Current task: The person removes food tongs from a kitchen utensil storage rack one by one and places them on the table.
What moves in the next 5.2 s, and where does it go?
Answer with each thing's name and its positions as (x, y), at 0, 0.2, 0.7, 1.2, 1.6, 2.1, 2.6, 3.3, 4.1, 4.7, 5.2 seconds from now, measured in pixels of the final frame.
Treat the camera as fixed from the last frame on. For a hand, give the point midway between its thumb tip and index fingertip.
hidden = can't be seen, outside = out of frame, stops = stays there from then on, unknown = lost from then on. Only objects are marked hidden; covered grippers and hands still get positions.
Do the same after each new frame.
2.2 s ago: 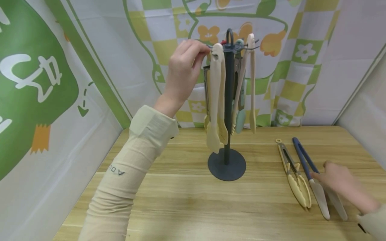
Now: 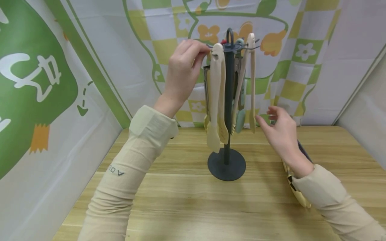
right hand: (256, 112) (251, 111) (245, 109) (240, 105) (237, 103) (238, 99) (238, 97) (236, 101) (236, 110) stops

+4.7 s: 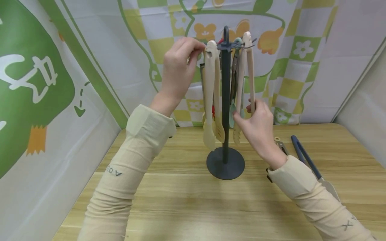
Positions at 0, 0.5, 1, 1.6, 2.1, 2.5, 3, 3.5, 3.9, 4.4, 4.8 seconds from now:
left hand: (198, 49) (195, 45) (215, 47) (229, 51) (230, 54) (229, 54) (229, 54) (228, 54) (225, 55) (222, 56) (221, 55)
right hand: (234, 110) (235, 110) (236, 109) (235, 109) (236, 106) (236, 106) (236, 109) (236, 112) (234, 116) (237, 119) (239, 120)

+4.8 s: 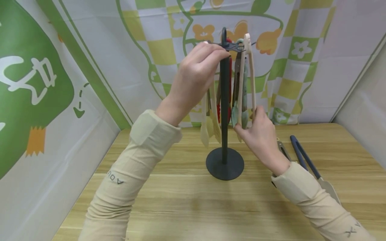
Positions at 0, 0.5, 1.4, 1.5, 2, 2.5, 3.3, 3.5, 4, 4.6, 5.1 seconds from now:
pale pink serrated tongs: (247, 86) (251, 84) (256, 84) (257, 84) (264, 87) (270, 91) (278, 98) (279, 100) (286, 105) (293, 110) (298, 114)
right hand: (238, 120) (241, 118) (246, 118) (248, 118) (253, 120) (257, 123) (267, 127) (269, 129) (275, 132) (281, 134) (286, 138)

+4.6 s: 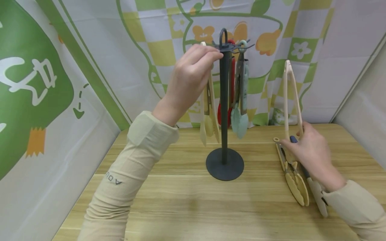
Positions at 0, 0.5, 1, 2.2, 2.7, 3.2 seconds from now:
pale pink serrated tongs: (293, 110) (297, 115) (301, 117) (317, 125) (321, 132) (328, 138)
right hand: (281, 135) (286, 139) (291, 140) (306, 146) (313, 151) (321, 156)

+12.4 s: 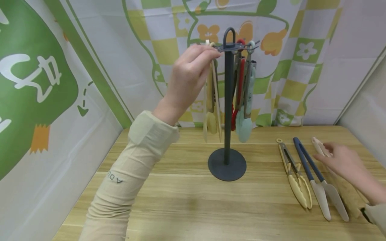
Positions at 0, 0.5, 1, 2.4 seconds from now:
left hand: (210, 56) (207, 56) (206, 55) (201, 52)
right hand: (310, 149) (300, 136) (295, 126) (291, 94)

